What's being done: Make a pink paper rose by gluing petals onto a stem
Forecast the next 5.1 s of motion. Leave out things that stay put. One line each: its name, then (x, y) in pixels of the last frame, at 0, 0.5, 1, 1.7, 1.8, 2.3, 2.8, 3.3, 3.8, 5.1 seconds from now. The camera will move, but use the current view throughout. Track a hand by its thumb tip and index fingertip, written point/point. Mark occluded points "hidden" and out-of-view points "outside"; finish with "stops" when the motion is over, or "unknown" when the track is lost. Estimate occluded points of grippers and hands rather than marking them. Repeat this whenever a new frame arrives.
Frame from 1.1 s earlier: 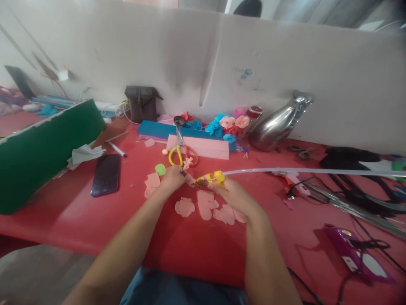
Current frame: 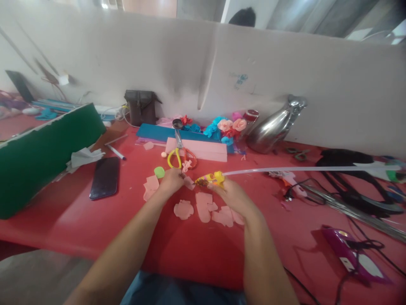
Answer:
yellow hot glue gun: (214, 180) (215, 178) (219, 177) (213, 181) (213, 181) (215, 180) (236, 176) (242, 184) stops
pink paper rose on a stem: (187, 166) (187, 166) (187, 166) (187, 165) (187, 165) (187, 166) (188, 166) (195, 168) (200, 168) (196, 162)
pink paper petal: (189, 183) (189, 183) (190, 183) (189, 182) (189, 182) (189, 183) (190, 183) (196, 185) (201, 185) (212, 163)
left hand: (188, 182)/(186, 180) (187, 182)/(186, 182) (186, 181)/(185, 181) (185, 182)/(186, 181) (185, 182)/(186, 181) (186, 182)/(186, 181) (187, 181)/(186, 181) (195, 183)/(195, 183) (199, 186)/(196, 182) (198, 168)/(198, 177)
right hand: (211, 185)/(209, 182) (212, 183)/(211, 181) (215, 181)/(213, 180) (209, 186)/(208, 185) (209, 186)/(208, 185) (210, 186)/(209, 183) (232, 172)/(233, 180) (206, 180)/(202, 172) (205, 182)/(205, 188) (216, 163)/(211, 164)

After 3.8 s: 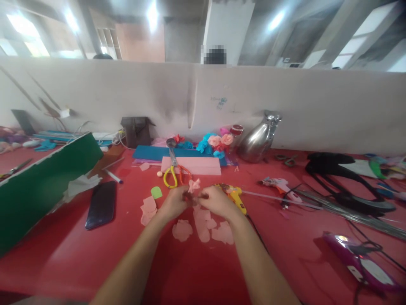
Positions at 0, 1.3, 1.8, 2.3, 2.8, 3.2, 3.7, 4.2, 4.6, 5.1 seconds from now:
pink paper petal: (196, 202) (202, 179) (200, 180) hidden hidden hidden hidden hidden hidden hidden
left hand: (194, 202)/(191, 199) (191, 184)/(192, 193) (192, 185)/(193, 193) (193, 186)/(197, 185) (192, 187)/(197, 186) (193, 187)/(198, 189) (194, 188)/(200, 187) (195, 190)/(196, 185) (194, 189)/(194, 183) (191, 186)/(191, 186)
right hand: (200, 198)/(200, 205) (206, 179)/(202, 180) (203, 181)/(198, 181) (202, 181)/(197, 181) (201, 186)/(198, 183) (196, 186)/(195, 180) stops

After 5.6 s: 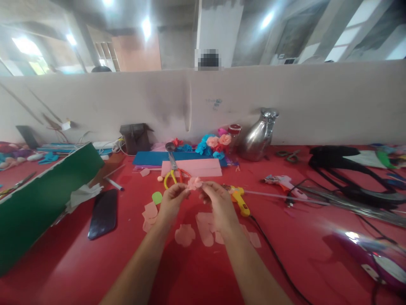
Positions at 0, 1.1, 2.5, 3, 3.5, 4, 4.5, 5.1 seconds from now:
pink paper rose on a stem: (195, 183) (196, 182) (195, 184) (194, 183) (190, 187) (187, 190) (188, 188) (192, 194)
right hand: (203, 184)/(200, 186) (195, 188)/(195, 186) (192, 188)/(192, 186) (194, 188)/(192, 184) (192, 192)/(189, 192) (197, 190)/(194, 190) (194, 192)/(195, 196) (199, 188)/(196, 194)

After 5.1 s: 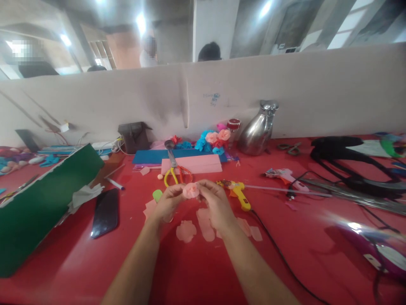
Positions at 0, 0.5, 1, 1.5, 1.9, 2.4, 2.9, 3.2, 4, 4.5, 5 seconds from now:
pink paper rose on a stem: (191, 191) (190, 190) (189, 179) (192, 179) (193, 181) (193, 183) (196, 182) (197, 183) (191, 181) (189, 184) (187, 183)
left hand: (190, 194)/(192, 191) (189, 194)/(191, 190) (188, 187)/(189, 185) (190, 188)/(192, 185) (190, 190)/(191, 187) (190, 190)/(190, 190) (191, 188)/(192, 188) (190, 188)/(192, 189) (189, 187)/(190, 184) (189, 189)/(190, 182) (190, 187)/(191, 180)
right hand: (198, 184)/(195, 190) (200, 184)/(196, 184) (203, 183)/(203, 182) (197, 186)/(195, 182) (196, 189)/(195, 183) (203, 189)/(193, 184) (196, 192)/(194, 187) (195, 192)/(193, 188) (208, 189)/(204, 186) (195, 190)/(194, 190) (200, 186)/(197, 189)

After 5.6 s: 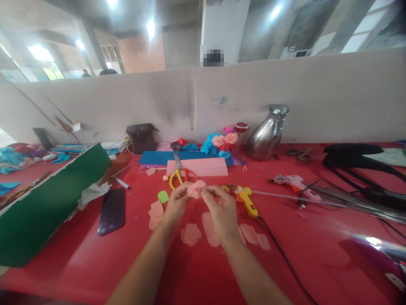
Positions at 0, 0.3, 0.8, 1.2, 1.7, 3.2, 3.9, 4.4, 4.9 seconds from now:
pink paper rose on a stem: (197, 189) (198, 190) (201, 194) (203, 196) (204, 202) (198, 198) (194, 189) (193, 179) (195, 181)
left hand: (197, 193)/(197, 191) (197, 193)/(198, 190) (201, 196)/(205, 194) (202, 199)/(207, 195) (202, 203)/(204, 201) (199, 201)/(198, 203) (196, 193)/(197, 189) (195, 188)/(195, 184) (198, 190)/(198, 186)
right hand: (204, 190)/(201, 194) (208, 189)/(205, 194) (210, 187)/(206, 190) (208, 190)/(207, 195) (207, 192)/(210, 202) (216, 181)/(209, 189) (208, 186)/(201, 192) (197, 191)/(197, 187) (197, 189)/(196, 186)

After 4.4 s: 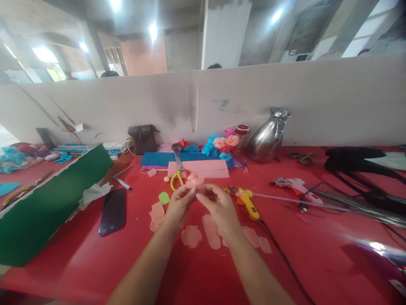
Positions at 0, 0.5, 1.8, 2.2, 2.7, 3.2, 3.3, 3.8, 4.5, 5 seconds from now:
pink paper rose on a stem: (194, 180) (196, 183) (193, 192) stops
left hand: (196, 189)/(197, 186) (199, 192)/(199, 188) (191, 192)/(188, 189) (191, 192)/(188, 188) (191, 193)/(190, 181) (192, 195)/(189, 188) stops

